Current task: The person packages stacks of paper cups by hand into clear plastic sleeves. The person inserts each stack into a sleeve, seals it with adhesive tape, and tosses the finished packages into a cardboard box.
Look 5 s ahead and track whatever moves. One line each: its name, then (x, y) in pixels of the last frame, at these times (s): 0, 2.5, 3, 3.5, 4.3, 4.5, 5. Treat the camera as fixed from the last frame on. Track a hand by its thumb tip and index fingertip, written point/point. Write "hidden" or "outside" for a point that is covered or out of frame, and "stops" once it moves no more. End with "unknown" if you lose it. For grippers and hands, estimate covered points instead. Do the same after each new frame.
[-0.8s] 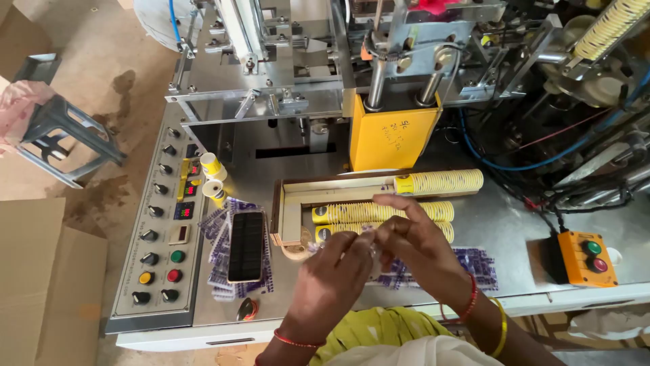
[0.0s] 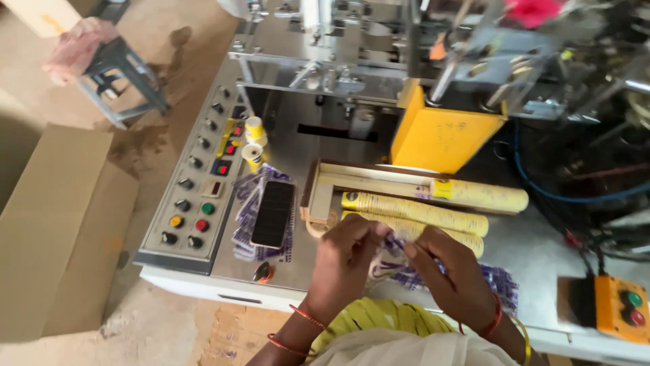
stack of yellow paper cups: (479, 195) (479, 195) (479, 195) (479, 195) (479, 195) (479, 195) (369, 169)
stack of yellow paper cups: hidden outside outside (530, 170) (442, 179) (445, 176) (471, 177)
right hand: (408, 250)/(417, 262) outside outside (488, 177)/(502, 175) (450, 191)/(468, 172) (439, 189)/(445, 170) (435, 193)/(438, 173)

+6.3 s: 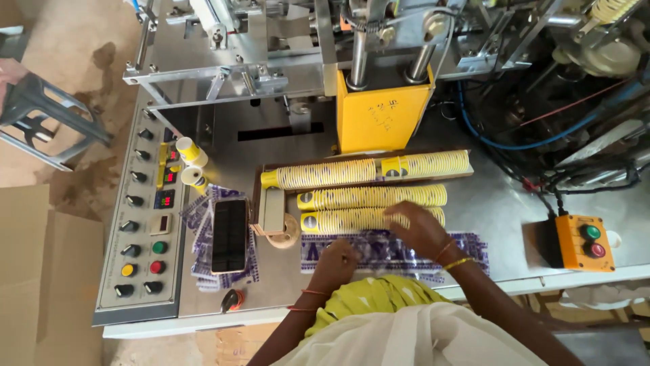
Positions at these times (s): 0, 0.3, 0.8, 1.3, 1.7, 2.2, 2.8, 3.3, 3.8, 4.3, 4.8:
stack of yellow paper cups: (320, 174) (320, 174) (320, 174) (320, 174) (320, 174) (334, 197) (369, 263) (372, 269) (338, 320) (361, 329) (363, 301)
clear plastic sleeve with purple print: (391, 251) (393, 260) (394, 267) (335, 260) (342, 281) (321, 260) (321, 228) (319, 195) (311, 303) (360, 307) (369, 284)
left hand: (358, 257)/(349, 258) (364, 255)/(357, 252) (384, 257)/(382, 241) (291, 266)/(290, 250) (255, 237)/(253, 225) (286, 199)/(287, 199) (302, 198)/(300, 197) (307, 198)/(309, 183) outside/(365, 356) (349, 299)/(343, 272) (375, 283)/(363, 242)
right hand: (387, 227)/(387, 211) (379, 250)/(377, 239) (384, 258)/(383, 249) (412, 251)/(416, 232) (391, 211)/(395, 194) (370, 207)/(380, 200) (357, 239)/(337, 181) (347, 245)/(343, 191) (416, 333)/(407, 300) (377, 312)/(366, 284) (385, 286)/(382, 290)

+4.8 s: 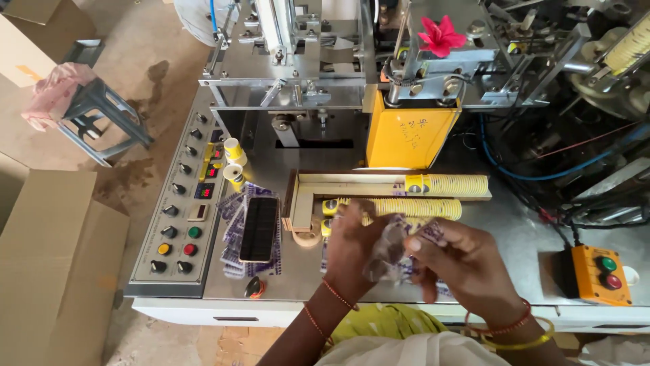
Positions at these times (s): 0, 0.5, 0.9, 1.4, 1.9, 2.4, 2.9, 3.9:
stack of yellow paper cups: (391, 266) (471, 301) (505, 222) (400, 279) (381, 282) (355, 278) outside hidden
stack of yellow paper cups: (447, 185) (447, 185) (447, 185) (447, 185) (447, 185) (447, 185) (451, 183) (405, 186)
clear plastic sleeve with purple print: (396, 254) (457, 288) (505, 221) (392, 265) (387, 276) (387, 268) outside hidden
left hand: (401, 255)/(394, 217) (400, 252)/(410, 230) (380, 236)/(380, 230) (390, 256)/(377, 230) (374, 247)/(374, 241) (391, 281)/(390, 247) (53, 248)/(38, 228) (334, 254)/(329, 242)
right hand: (414, 245)/(410, 252) (458, 216)/(446, 215) (390, 263)/(391, 264) (407, 245)/(400, 249) (401, 239)/(393, 222) (416, 215)/(413, 212) (482, 182)/(485, 184) (434, 200)/(451, 180)

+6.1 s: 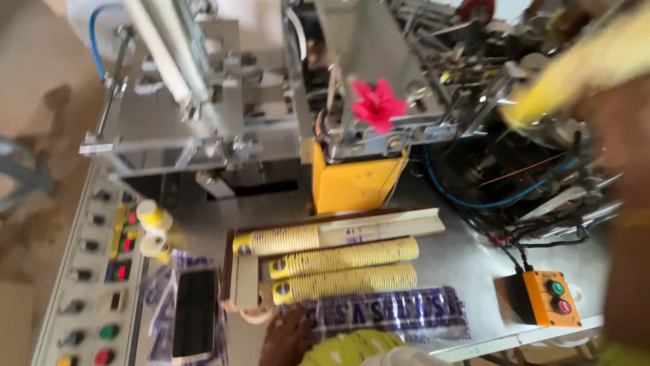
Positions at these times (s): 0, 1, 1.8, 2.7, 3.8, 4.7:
stack of yellow paper cups: (276, 241) (276, 241) (276, 241) (276, 241) (276, 241) (305, 240)
stack of yellow paper cups: (579, 71) (349, 228) (353, 230) (387, 230) stops
clear plastic sleeve with purple print: (381, 313) (381, 313) (366, 316) (368, 311) (371, 320) (298, 314)
left hand: (314, 344)/(315, 319) (301, 326)/(309, 313) (302, 321)/(304, 305) (321, 315)/(316, 312) (333, 338)/(336, 331) (261, 254)/(257, 255)
right hand: (572, 123)/(600, 102) (366, 242)/(378, 216) (352, 245)/(350, 221) (352, 298)/(345, 284) (345, 333)/(351, 335) (352, 246)/(358, 237)

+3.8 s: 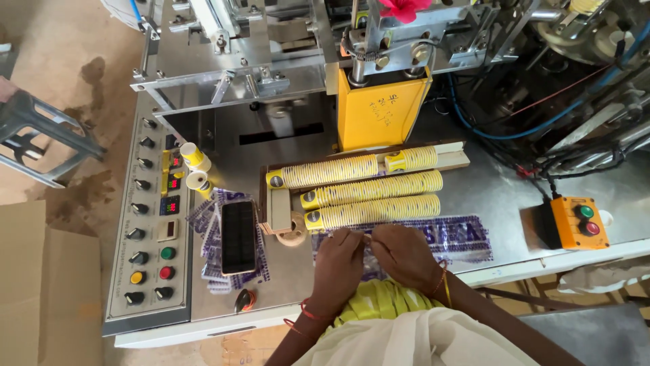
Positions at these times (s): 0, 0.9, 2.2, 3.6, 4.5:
stack of yellow paper cups: (323, 172) (331, 171) (348, 261) (355, 269) (371, 270)
clear plastic sleeve with purple print: (396, 244) (326, 247) (334, 233) (358, 252) (371, 264)
left hand: (363, 243)/(364, 238) (291, 190)/(287, 191) (375, 299)/(377, 289) (329, 256)/(342, 241) (363, 266)/(361, 237)
right hand: (373, 242)/(379, 244) (376, 178)/(381, 171) (409, 314)/(380, 269) (412, 244)/(397, 236) (373, 232)/(367, 235)

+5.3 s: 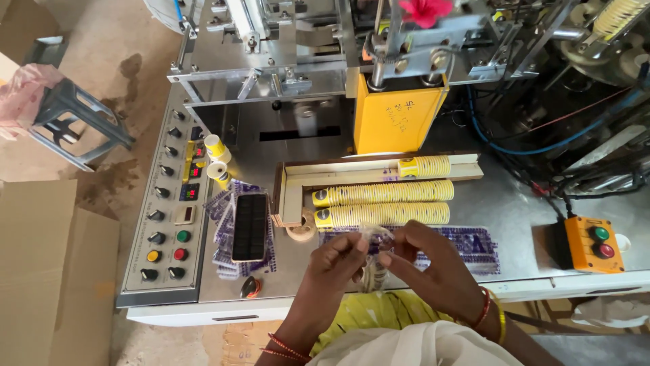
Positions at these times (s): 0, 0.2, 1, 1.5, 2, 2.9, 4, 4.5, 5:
stack of yellow paper cups: (374, 266) (373, 266) (213, 246) outside hidden hidden hidden hidden hidden
stack of yellow paper cups: (425, 168) (425, 168) (425, 168) (419, 168) (302, 173) stops
long stack of yellow paper cups: (382, 215) (382, 215) (382, 215) (382, 215) (374, 214) (379, 168) (389, 164) stops
clear plastic sleeve with purple print: (375, 262) (374, 262) (210, 245) outside hidden hidden hidden hidden hidden
left hand: (362, 240)/(369, 255) (370, 253)/(364, 259) (195, 255)/(167, 243) (153, 234)/(110, 230) (330, 235)/(333, 209) (362, 192)/(372, 173) (345, 255)/(337, 242) (335, 245)/(326, 237) (340, 246)/(334, 250)
right hand: (384, 258)/(394, 252) (391, 239)/(395, 253) (446, 204)/(443, 208) (429, 176)/(445, 160) (424, 208)/(448, 184) (435, 174)/(436, 158) (399, 175)/(398, 155) (394, 176)/(384, 162) (393, 181)/(384, 164)

